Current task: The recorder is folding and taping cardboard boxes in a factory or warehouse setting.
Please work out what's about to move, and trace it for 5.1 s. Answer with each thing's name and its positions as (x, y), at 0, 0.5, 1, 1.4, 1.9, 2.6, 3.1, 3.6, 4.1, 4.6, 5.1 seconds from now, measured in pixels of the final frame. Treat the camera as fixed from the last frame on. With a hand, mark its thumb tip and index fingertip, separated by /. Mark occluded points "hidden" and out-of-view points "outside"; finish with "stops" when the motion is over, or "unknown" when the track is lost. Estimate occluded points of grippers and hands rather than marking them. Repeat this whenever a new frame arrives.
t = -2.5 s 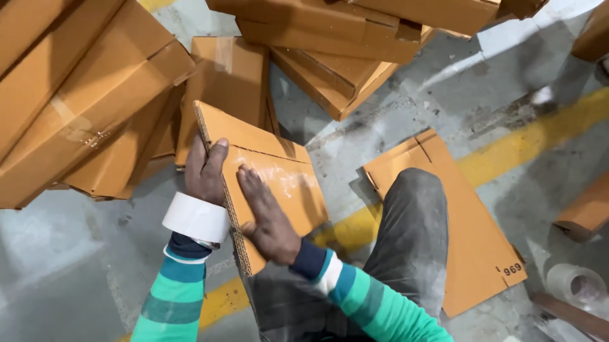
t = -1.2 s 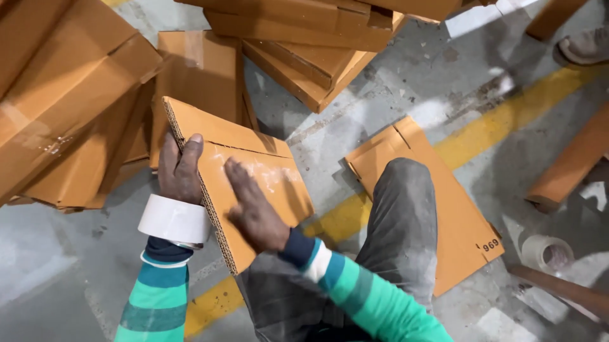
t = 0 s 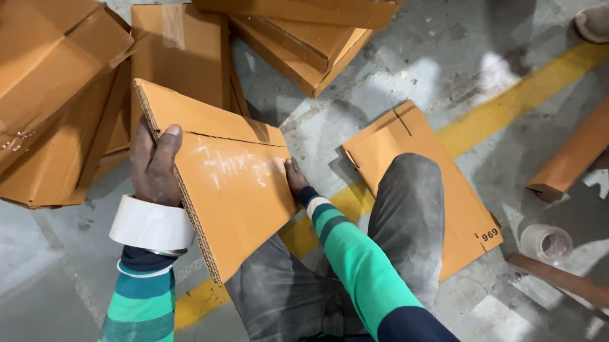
narrow brown cardboard box: (224, 181) (218, 179) (237, 188) (254, 218) (259, 200) (270, 188) (281, 202) (338, 189) (338, 175) (338, 162) (334, 158)
white roll of packing tape: (152, 225) (151, 226) (174, 222) (205, 220) (203, 228) (209, 234) (228, 293) (200, 262) (211, 252) (231, 250) (233, 249)
left hand: (179, 136)/(174, 116) (169, 129)/(169, 101) (180, 130)/(168, 109) (206, 121)/(154, 86) (227, 137)/(149, 90) (255, 161)/(172, 103) (254, 196)/(168, 166) (294, 237)/(294, 201) (294, 208)/(290, 198) (310, 185)/(290, 182) (312, 180)/(291, 182)
right hand: (285, 158)/(288, 154) (269, 168)/(268, 156) (304, 173)/(292, 185) (232, 220)/(230, 169) (269, 186)/(265, 148) (296, 149)/(298, 142) (269, 156)/(267, 139) (341, 147)/(323, 133) (432, 152)/(396, 116) (412, 133)/(394, 103) (372, 165)/(380, 145)

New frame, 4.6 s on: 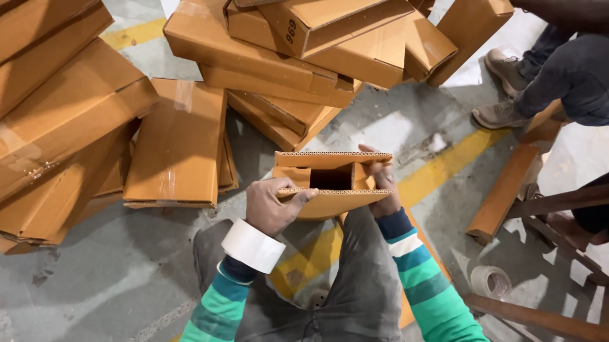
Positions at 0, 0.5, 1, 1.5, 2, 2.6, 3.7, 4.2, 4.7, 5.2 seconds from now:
narrow brown cardboard box: (331, 183) (326, 183) (326, 185) (327, 187) (326, 192) (303, 197) (297, 205) (290, 208) (288, 214) (279, 213)
white roll of packing tape: (253, 246) (255, 246) (273, 245) (260, 239) (259, 267) (246, 259) (263, 276) (240, 264) (232, 259) (223, 234)
left hand: (316, 191)/(299, 195) (316, 189)/(298, 196) (310, 174)/(285, 167) (302, 174)/(276, 140) (256, 209)/(261, 167) (292, 193)/(302, 165) (306, 189)/(276, 153) (294, 192)/(266, 150) (288, 192)/(275, 160) (279, 195)/(272, 151)
right hand: (379, 163)/(365, 149) (352, 194)/(357, 180) (356, 180)/(364, 176) (354, 180)/(363, 165) (361, 181)/(372, 164) (320, 139)/(307, 141) (297, 141)/(282, 144) (293, 143)/(284, 146) (288, 149)/(284, 152) (281, 196)/(287, 157)

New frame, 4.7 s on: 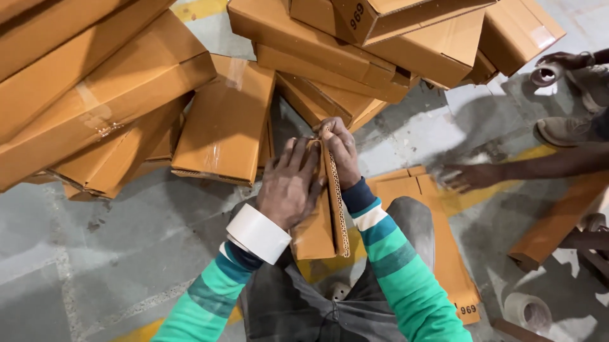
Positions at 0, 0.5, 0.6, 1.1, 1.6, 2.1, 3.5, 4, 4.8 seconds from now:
narrow brown cardboard box: (319, 199) (311, 197) (313, 194) (302, 189) (318, 181) (316, 182) (327, 187) (316, 196) (310, 192)
white roll of packing tape: (259, 234) (252, 209) (255, 213) (260, 237) (248, 228) (255, 247) (260, 259) (262, 152) (335, 155)
left hand: (322, 177)/(314, 143) (311, 179)/(310, 134) (314, 174)/(306, 130) (262, 156)/(263, 137) (305, 198)/(300, 146) (299, 202)/(306, 158) (334, 200)/(315, 173) (270, 74)/(278, 68) (316, 196)/(313, 189)
right hand: (328, 135)/(323, 137) (315, 180)/(326, 142) (302, 216)/(325, 156) (306, 235)/(295, 190) (327, 220)/(318, 160) (328, 203)/(325, 156) (334, 126)/(327, 112) (288, 174)/(292, 138) (334, 177)/(360, 148)

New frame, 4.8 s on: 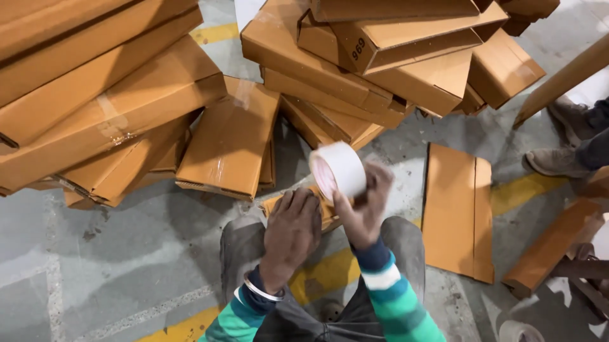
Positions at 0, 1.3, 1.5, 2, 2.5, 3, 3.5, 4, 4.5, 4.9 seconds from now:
white roll of packing tape: (338, 172) (337, 147) (334, 149) (336, 148) (339, 211) (326, 216) (330, 201) (334, 198) (331, 199) (328, 194)
left hand: (319, 209)/(316, 203) (321, 126)/(326, 124) (318, 125)/(322, 129) (318, 124)/(315, 113) (304, 132)/(304, 138) (299, 145)/(291, 150) (304, 173)/(302, 181) (307, 189)/(302, 198) (291, 199)/(303, 199) (290, 185)/(301, 194)
right hand: (336, 192)/(362, 166) (339, 174)/(348, 136) (335, 176)/(343, 137) (336, 174)/(345, 133) (341, 227)/(350, 181) (335, 216)/(331, 199) (344, 230)/(346, 193) (349, 228)/(343, 200) (349, 227)/(340, 200) (344, 223)/(341, 201)

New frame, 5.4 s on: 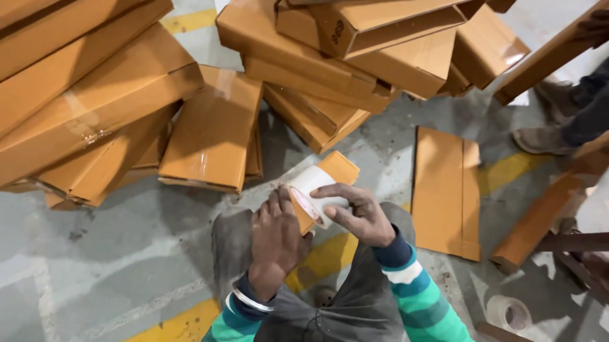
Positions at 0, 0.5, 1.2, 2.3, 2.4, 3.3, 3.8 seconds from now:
narrow brown cardboard box: (306, 198) (308, 182) (311, 181) (311, 181) (311, 181) (301, 190) (334, 173)
white roll of packing tape: (313, 196) (340, 231) (354, 208) hidden hidden (328, 143) (349, 139)
left hand: (311, 232)/(281, 183) (307, 216)/(283, 178) (337, 202)/(331, 192) (347, 203)/(345, 205) (346, 203)/(345, 205) (344, 216)/(347, 200) (315, 177)/(288, 151)
right hand: (328, 214)/(314, 197) (338, 230)/(337, 230) (345, 215)/(345, 193) (336, 218)/(338, 206) (340, 216)/(344, 203) (301, 168)/(304, 161) (332, 156)/(331, 144)

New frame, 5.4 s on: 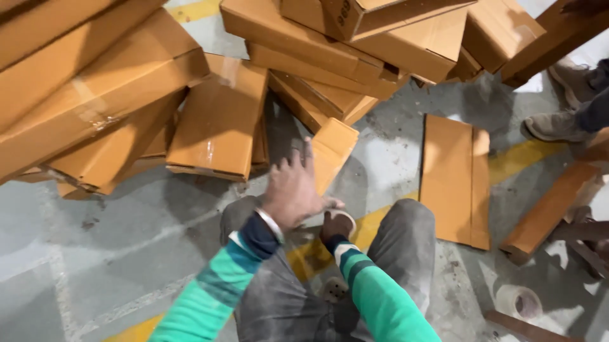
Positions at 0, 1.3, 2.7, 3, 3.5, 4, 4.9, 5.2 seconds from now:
narrow brown cardboard box: (316, 171) (344, 165) (330, 182) (333, 186) (330, 185) (333, 182) stops
white roll of packing tape: (341, 224) (328, 222) stops
left hand: (340, 202)/(306, 139) (302, 180)/(285, 145) (294, 186)/(294, 172) (301, 196)/(302, 174) (303, 187)/(299, 173) (313, 176)/(314, 160) (317, 180)/(321, 169) (321, 191)/(318, 176)
right hand: (323, 215)/(331, 213) (371, 182)/(383, 171) (365, 191)/(360, 187) (358, 177)/(361, 179) (349, 170)/(352, 162) (351, 168)/(351, 158) (352, 175)/(354, 165) (351, 176)/(352, 167)

